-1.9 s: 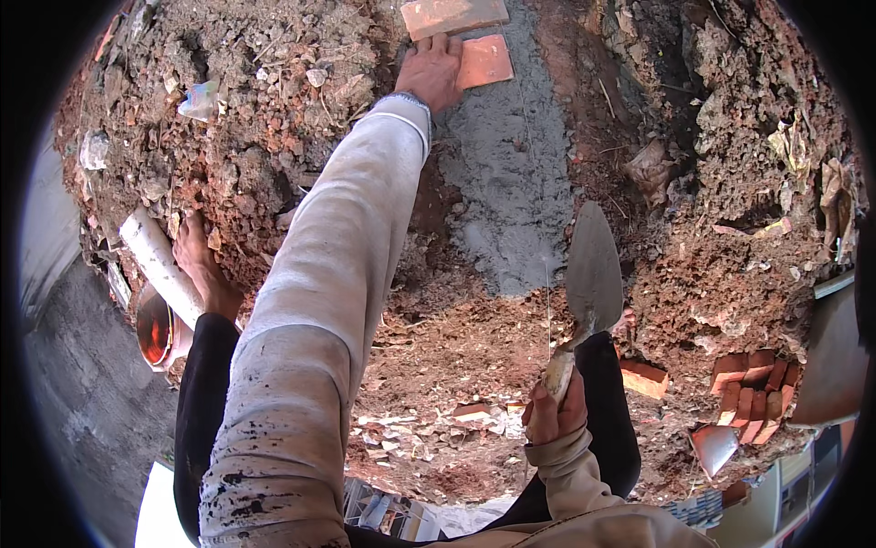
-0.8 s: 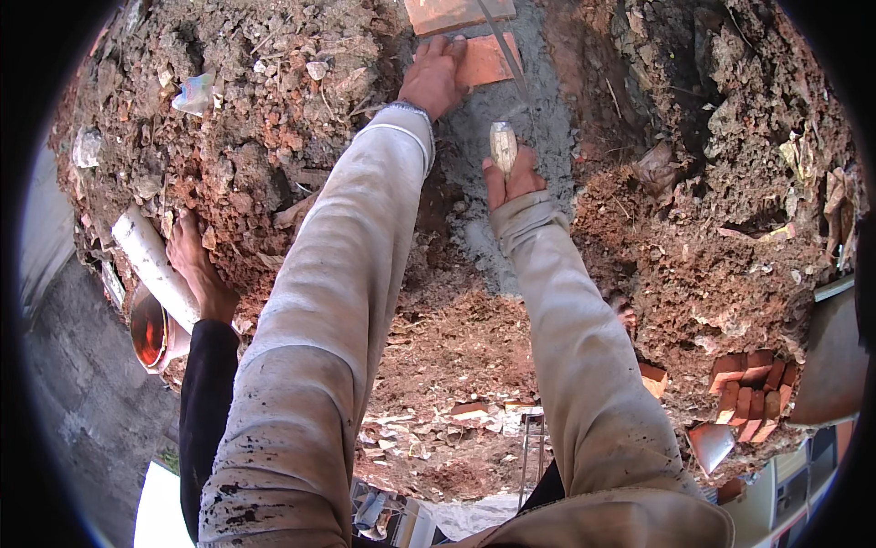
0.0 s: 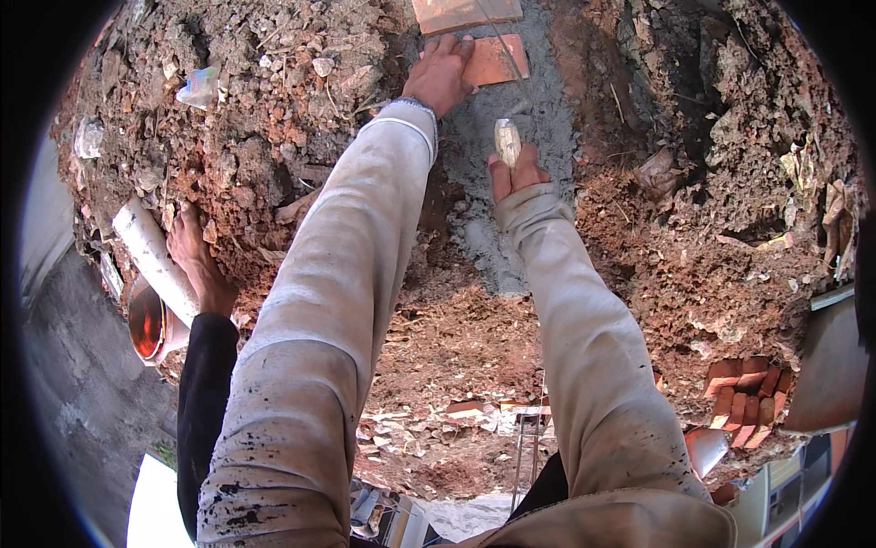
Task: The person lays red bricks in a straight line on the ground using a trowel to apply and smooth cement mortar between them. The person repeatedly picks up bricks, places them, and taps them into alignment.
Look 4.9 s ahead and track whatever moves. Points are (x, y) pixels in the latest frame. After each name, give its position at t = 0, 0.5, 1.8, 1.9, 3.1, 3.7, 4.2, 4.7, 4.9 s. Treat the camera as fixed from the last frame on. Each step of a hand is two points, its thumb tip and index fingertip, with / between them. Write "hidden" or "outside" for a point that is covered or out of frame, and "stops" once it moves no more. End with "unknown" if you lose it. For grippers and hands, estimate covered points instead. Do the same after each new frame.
steel trowel with pale handle: (521, 96) (518, 95) (511, 119) (513, 118) (587, 312) (659, 432) (645, 444) (624, 502) (630, 496)
left hand: (468, 86)/(470, 37) (466, 83)/(471, 37) (459, 74)/(428, 66) (460, 73)/(428, 67) (313, 339)/(317, 291) (322, 485)/(311, 468) (349, 461)/(347, 447) (368, 446)/(368, 424) (451, 456)/(455, 435)
right hand: (492, 162)/(520, 148) (492, 160)/(515, 158) (488, 186)/(512, 179) (488, 185)/(512, 179) (575, 370)/(598, 347) (659, 466)/(666, 458) (617, 481)/(629, 477) (566, 542)/(570, 531) (577, 535)/(577, 531)

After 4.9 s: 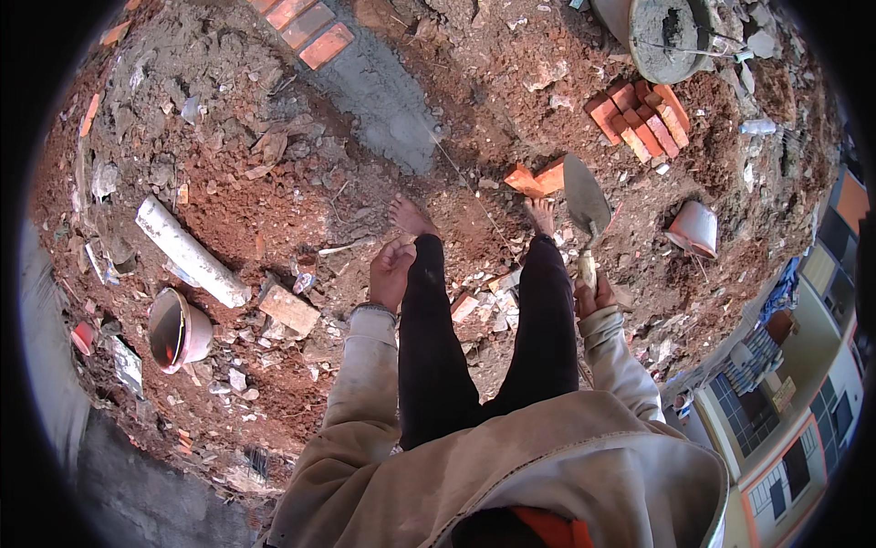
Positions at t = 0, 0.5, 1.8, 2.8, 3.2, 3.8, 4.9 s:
steel trowel with pale handle: (586, 210) (611, 209) (598, 72) (677, 98) (675, 53) (553, 123) (372, 83)
red brick: (523, 181) (519, 181) (364, 218) (405, 220) (396, 237) (384, 174) (309, 56)
left hand: (413, 250)/(410, 237) (522, 179)/(506, 197) (360, 222)/(363, 217) (396, 228)/(394, 220) (386, 244)/(383, 236) (388, 175)/(377, 169) (319, 68)/(304, 61)
right hand: (580, 279)/(582, 284) (614, 262)/(615, 262) (607, 143)/(620, 124) (676, 126)/(676, 129) (683, 102)/(672, 100) (580, 174)/(578, 176) (409, 88)/(415, 73)

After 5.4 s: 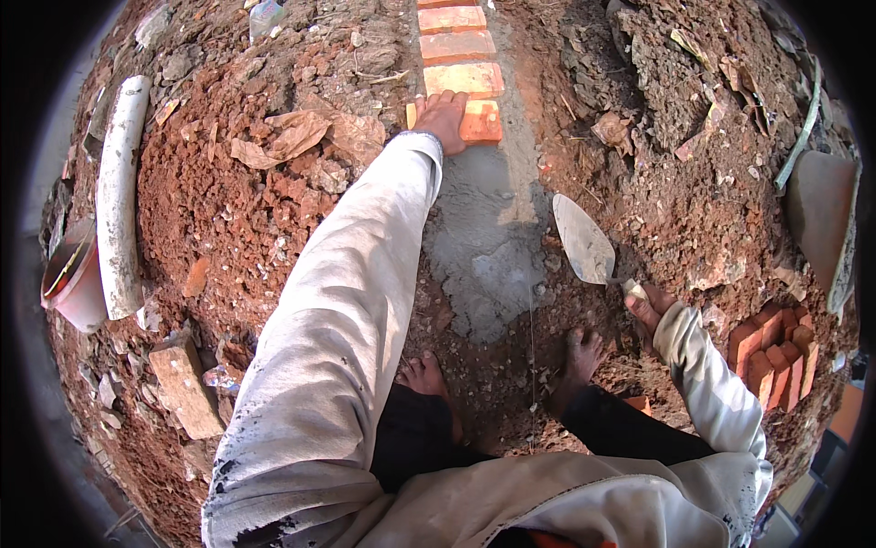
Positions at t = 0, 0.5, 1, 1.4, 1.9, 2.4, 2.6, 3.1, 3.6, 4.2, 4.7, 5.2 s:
steel trowel with pale handle: (589, 249) (600, 261) (561, 214) (545, 210) (565, 208) (515, 111) (503, 119) (499, 121) (492, 114) (497, 118) (508, 113) (504, 113)
red brick: (456, 121) (475, 119) stops
left hand: (465, 139)/(461, 99) (475, 140)/(476, 97) (469, 142)/(471, 102) (473, 144)/(477, 101) (476, 146)/(484, 101) (465, 145)/(469, 113) (462, 145)/(465, 112) (462, 146)/(464, 111) (458, 146)/(460, 113) (463, 144)/(467, 112) (465, 140)/(469, 108) (457, 139)/(459, 113)
right hand: (626, 299)/(629, 303) (639, 309)/(640, 315) (595, 270)/(609, 258) (591, 265)/(602, 255) (609, 271)/(619, 243) (561, 189)/(568, 193) (533, 183)/(546, 183) (527, 182)/(544, 180) (529, 174)/(546, 162) (531, 174)/(541, 150) (542, 169)/(548, 149) (560, 177)/(555, 133)

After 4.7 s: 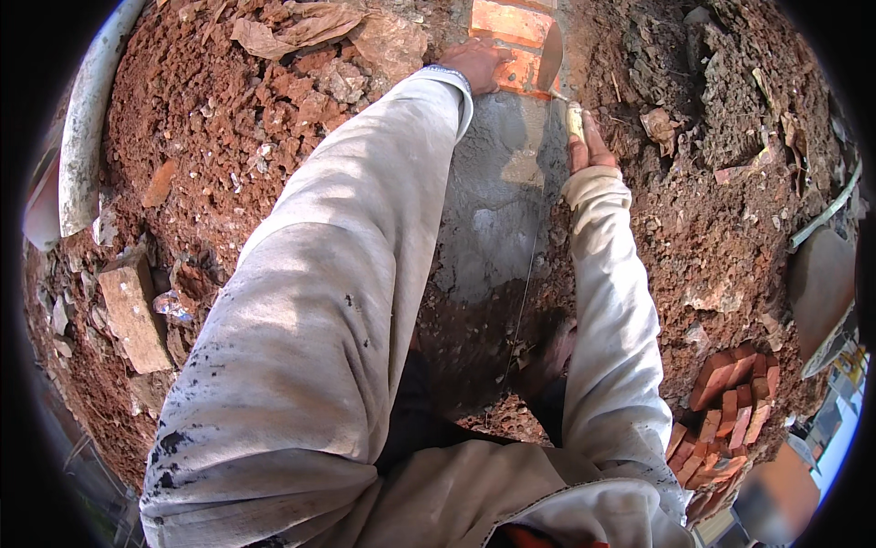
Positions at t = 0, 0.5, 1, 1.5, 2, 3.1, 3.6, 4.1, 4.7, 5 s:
steel trowel with pale handle: (552, 71) (550, 69) (549, 66) (541, 74) (640, 109) (793, 364) (696, 87) (677, 139) (577, 172) (537, 158)
red brick: (596, 401) (596, 401) hidden hidden hidden hidden (606, 116) (478, 106) (475, 115) (477, 119)
left hand: (494, 85)/(508, 54) (487, 81)/(497, 55) (480, 82)/(495, 54) (486, 85)/(498, 56) (503, 93)/(542, 60) (662, 156)/(680, 129) (622, 186)/(617, 102) (485, 139)/(498, 87) (477, 143)/(490, 91) (484, 146)/(494, 97)
right hand: (572, 138)/(582, 119) (592, 152)/(602, 107) (569, 158)/(593, 120) (562, 157)/(581, 122) (677, 258)/(690, 231) (782, 387)/(792, 383) (689, 175)/(703, 163) (674, 237)/(694, 216) (592, 245)/(587, 220) (544, 226)/(536, 201)

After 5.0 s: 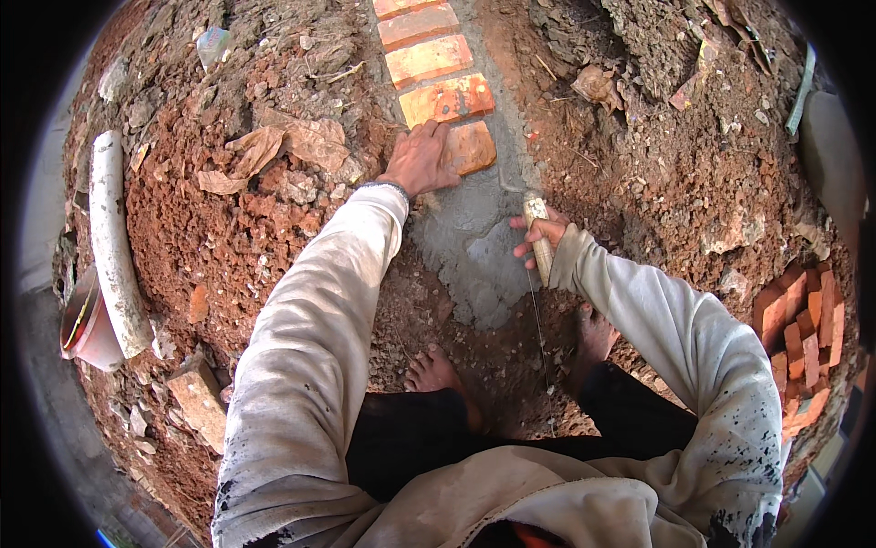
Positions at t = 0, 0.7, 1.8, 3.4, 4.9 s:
steel trowel with pale handle: (502, 171) (496, 154) (495, 125) (478, 113) (506, 84)
red brick: (456, 151) (479, 140) (471, 144) (464, 154) (465, 150)
left hand: (454, 180)/(444, 132) (474, 171)/(466, 119) (457, 176)/(460, 124) (433, 170)/(432, 136) (453, 171)/(455, 131)
right hand: (531, 234)/(522, 211) (545, 238)/(529, 215) (538, 186)/(549, 173) (522, 190)/(538, 183) (544, 170)/(555, 166)

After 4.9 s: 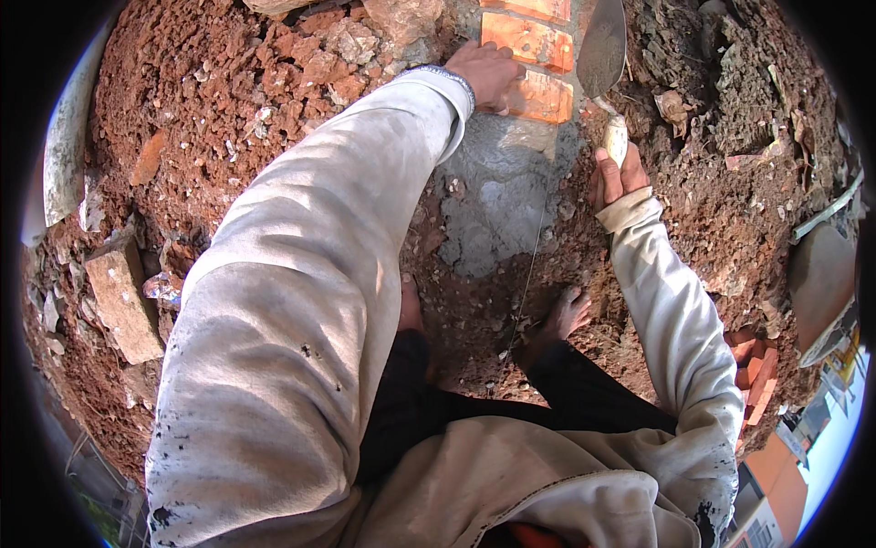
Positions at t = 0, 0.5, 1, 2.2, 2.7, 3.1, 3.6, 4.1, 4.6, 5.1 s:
steel trowel with pale handle: (602, 62) (568, 79) (609, 69) (525, 95) (523, 114) (564, 281) (570, 318) (564, 326) (552, 322) (521, 180)
left hand: (501, 108)/(520, 72) (504, 107)/(523, 71) (501, 106)/(520, 71) (490, 115)/(496, 86) (492, 115)/(499, 87) (489, 192)/(496, 155) (466, 301)/(456, 274) (485, 315)/(484, 289) (441, 353)/(426, 313) (272, 464)/(214, 428)
right hand: (598, 151)/(603, 151) (582, 162)/(595, 162) (592, 157)/(597, 160) (537, 174)/(548, 176) (539, 189)/(549, 187) (584, 359)/(594, 345) (583, 394)/(593, 384) (581, 402)/(592, 393) (584, 389)/(588, 378) (512, 244)/(530, 235)

